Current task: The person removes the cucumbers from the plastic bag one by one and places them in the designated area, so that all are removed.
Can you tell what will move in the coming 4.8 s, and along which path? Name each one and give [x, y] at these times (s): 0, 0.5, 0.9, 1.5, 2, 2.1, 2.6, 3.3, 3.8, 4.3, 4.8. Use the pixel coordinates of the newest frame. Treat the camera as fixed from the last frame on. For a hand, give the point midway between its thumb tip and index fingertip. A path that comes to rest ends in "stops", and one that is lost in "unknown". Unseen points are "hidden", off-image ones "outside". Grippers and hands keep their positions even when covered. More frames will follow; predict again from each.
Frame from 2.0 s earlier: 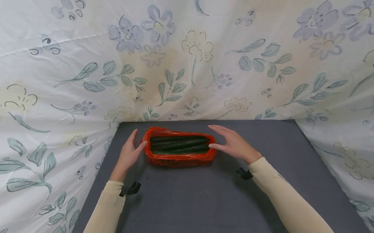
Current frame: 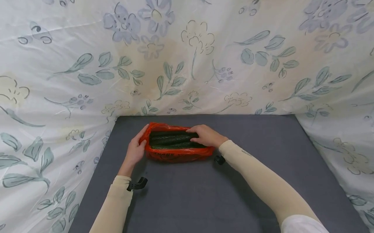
long green cucumber: [178, 138] [178, 138] [177, 138] [177, 137] [177, 137] [177, 136] [181, 135] [190, 132] [200, 129] [210, 127] [221, 125]
right hand: [189, 137] [189, 138] [189, 137] [189, 136] [191, 135] [192, 134] [197, 132] [209, 128] [220, 127] [230, 125] [242, 124]

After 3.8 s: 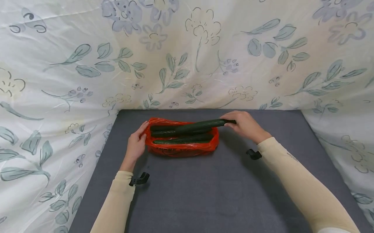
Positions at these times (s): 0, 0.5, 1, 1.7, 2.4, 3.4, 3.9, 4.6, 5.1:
long green cucumber: [205, 126] [214, 123] [226, 122] [237, 120] [245, 121] [250, 126] [249, 128] stops
right hand: [224, 123] [235, 121] [247, 120] [257, 120] [266, 122] [269, 126] [269, 128] [268, 130] [268, 132]

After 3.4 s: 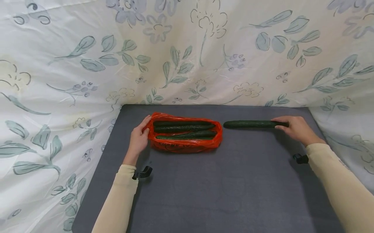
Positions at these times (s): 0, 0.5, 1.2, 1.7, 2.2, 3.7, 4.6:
right hand: [276, 124] [275, 126] [274, 128] [274, 130] [273, 131] [238, 120] [213, 123]

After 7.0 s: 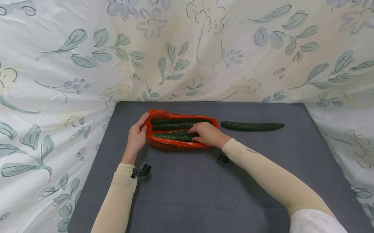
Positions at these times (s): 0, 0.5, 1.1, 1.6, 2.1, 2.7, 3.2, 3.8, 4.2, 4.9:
long green cucumber: [182, 137] [183, 136] [182, 138] [183, 140] [183, 138] [183, 136] [190, 132] [198, 127] [204, 125] [215, 123]
right hand: [190, 138] [190, 138] [190, 140] [190, 142] [188, 138] [192, 134] [199, 129] [209, 125] [214, 124] [226, 122]

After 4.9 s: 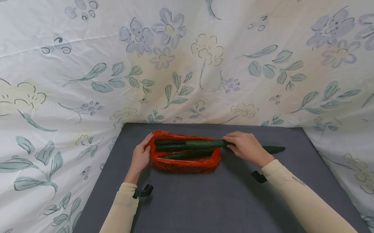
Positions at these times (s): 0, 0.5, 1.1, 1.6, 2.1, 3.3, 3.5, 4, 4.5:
long green cucumber: [216, 144] [224, 146] [233, 148] [245, 150] [249, 152] [250, 158] stops
right hand: [226, 144] [236, 145] [247, 147] [259, 149] [264, 152] [264, 159] [264, 159] [263, 161] [260, 159]

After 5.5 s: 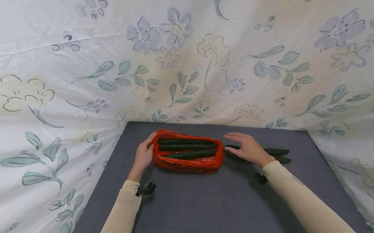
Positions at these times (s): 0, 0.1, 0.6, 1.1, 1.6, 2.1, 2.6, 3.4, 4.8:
right hand: [226, 144] [222, 143] [212, 142] [204, 143] [200, 145] [197, 148] [196, 151] [198, 151] [199, 154]

